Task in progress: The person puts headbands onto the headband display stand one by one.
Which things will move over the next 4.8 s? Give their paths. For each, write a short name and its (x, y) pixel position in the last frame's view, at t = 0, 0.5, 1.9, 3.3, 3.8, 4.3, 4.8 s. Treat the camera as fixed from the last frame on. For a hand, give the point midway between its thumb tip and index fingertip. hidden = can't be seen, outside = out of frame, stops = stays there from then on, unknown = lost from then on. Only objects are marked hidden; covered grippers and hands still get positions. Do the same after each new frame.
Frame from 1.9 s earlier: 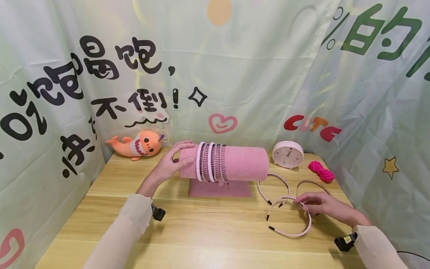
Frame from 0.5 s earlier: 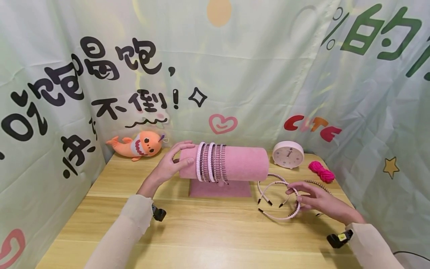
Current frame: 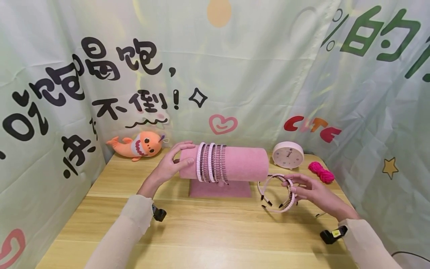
white toothed headband: (280, 194) (281, 183) (267, 166) (256, 165) (246, 165) (242, 165) (239, 165)
right hand: (292, 183) (288, 171) (271, 154) (262, 158) (251, 158) (246, 157) (244, 156)

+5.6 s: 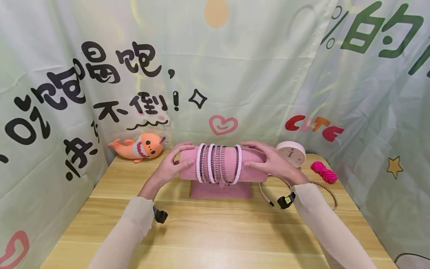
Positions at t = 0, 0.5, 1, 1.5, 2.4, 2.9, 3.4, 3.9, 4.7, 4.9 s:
white toothed headband: (275, 191) (275, 191) (275, 191) (275, 191) (276, 191) (277, 193) (278, 192) (279, 193) (284, 196) (285, 196)
right hand: (247, 155) (272, 154) (286, 166) (288, 175) (283, 182) (286, 183) (285, 183) (289, 182) (295, 187) (297, 186)

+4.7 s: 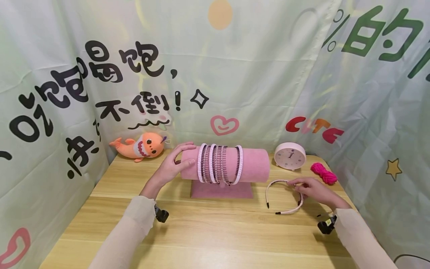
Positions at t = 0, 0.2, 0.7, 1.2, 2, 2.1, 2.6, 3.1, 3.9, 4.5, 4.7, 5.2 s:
white toothed headband: (285, 197) (286, 196) (285, 194) (282, 191) (279, 180) (279, 180) (276, 173) (274, 166) (268, 166) (267, 166) (264, 165) (256, 165)
right hand: (295, 188) (297, 187) (299, 189) (300, 184) (290, 173) (290, 172) (287, 166) (282, 160) (272, 156) (272, 161) (270, 160) (261, 159)

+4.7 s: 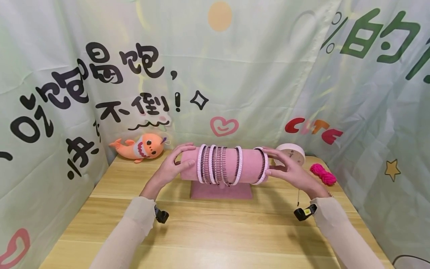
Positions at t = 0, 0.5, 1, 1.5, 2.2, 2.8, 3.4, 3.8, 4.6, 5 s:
white toothed headband: (263, 166) (255, 166) (249, 166) stops
right hand: (269, 161) (260, 160) (253, 160) (250, 160) (256, 158) (287, 161) (315, 170) (330, 181) (334, 195) (331, 194)

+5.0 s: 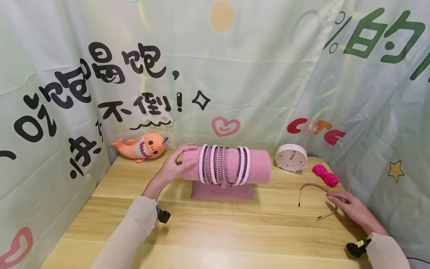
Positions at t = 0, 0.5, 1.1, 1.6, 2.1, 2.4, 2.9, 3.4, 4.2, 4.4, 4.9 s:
thin brown wavy headband: (318, 199) (319, 198) (317, 197) (315, 198) (315, 200) (314, 201) (312, 200) (310, 199) (310, 198) (309, 198) (307, 192)
right hand: (334, 195) (336, 192) (337, 192) (335, 191) (334, 192) (332, 193) (332, 194) (332, 197) (332, 196) (330, 195) (327, 187)

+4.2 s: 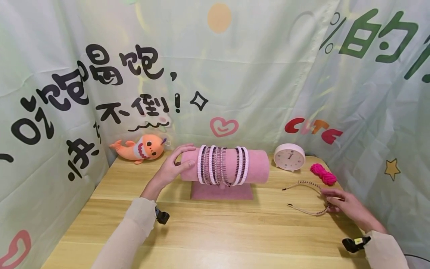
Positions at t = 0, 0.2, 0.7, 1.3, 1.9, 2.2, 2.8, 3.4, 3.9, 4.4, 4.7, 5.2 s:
thin brown wavy headband: (308, 197) (307, 197) (305, 191) (302, 185) (297, 177) (290, 173) (277, 168) (268, 166) (265, 166) (265, 166) (264, 166) (256, 166)
right hand: (330, 194) (328, 193) (325, 186) (319, 177) (309, 169) (301, 166) (285, 161) (274, 157) (269, 157) (272, 157) (271, 159) (262, 159)

